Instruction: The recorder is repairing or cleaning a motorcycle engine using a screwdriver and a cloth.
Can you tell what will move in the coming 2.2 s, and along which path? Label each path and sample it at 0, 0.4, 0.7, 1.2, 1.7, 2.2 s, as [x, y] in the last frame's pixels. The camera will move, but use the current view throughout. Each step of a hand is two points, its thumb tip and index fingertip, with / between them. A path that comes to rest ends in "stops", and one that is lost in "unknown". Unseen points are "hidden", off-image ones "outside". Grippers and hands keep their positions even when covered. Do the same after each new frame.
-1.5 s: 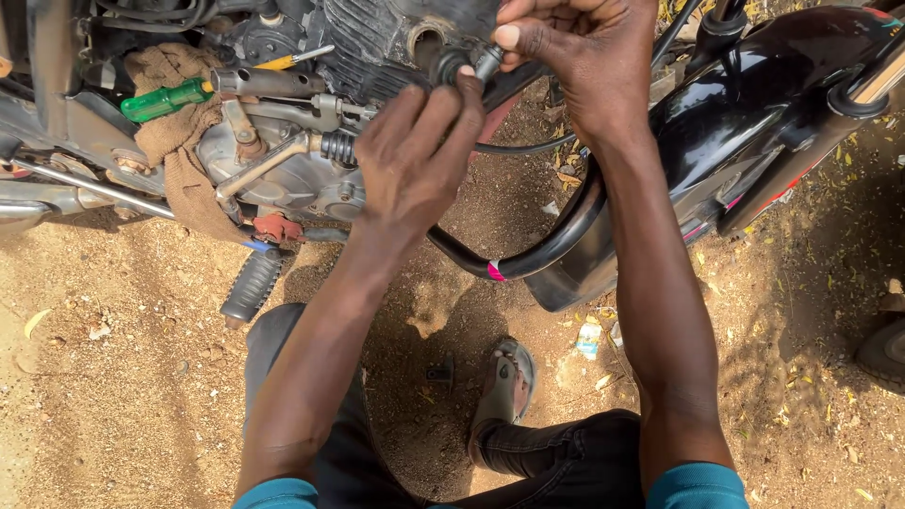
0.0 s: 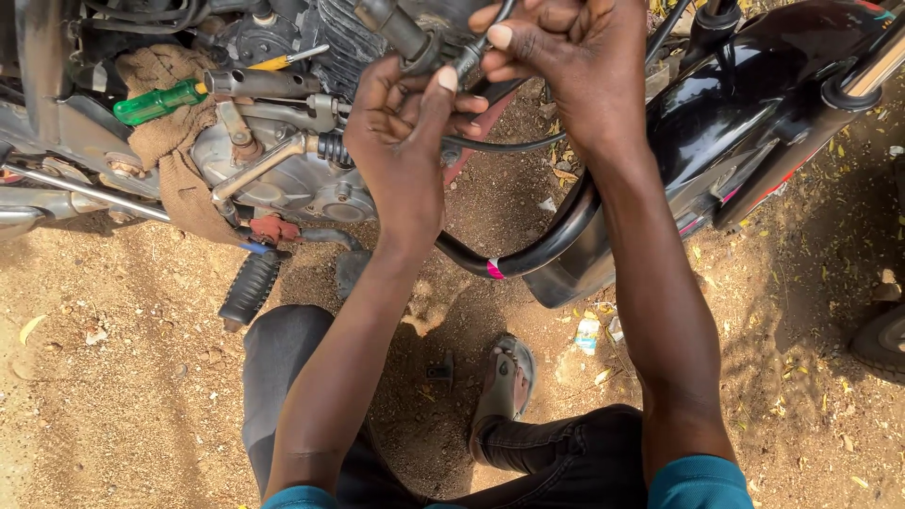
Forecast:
black spark plug cap with cable: [413, 45] [414, 41] [411, 42] [407, 48] [491, 76] [421, 36]
left hand: [446, 75]/[433, 50] [441, 75]/[442, 58] [434, 73]/[454, 53] [440, 77]/[456, 82] [472, 91]/[452, 75] [459, 70]/[452, 62]
right hand: [498, 23]/[500, 13] [514, 1]/[506, 3] [481, 19]/[494, 43] [475, 22]/[489, 52] [483, 10]/[492, 43] [495, 8]/[470, 15]

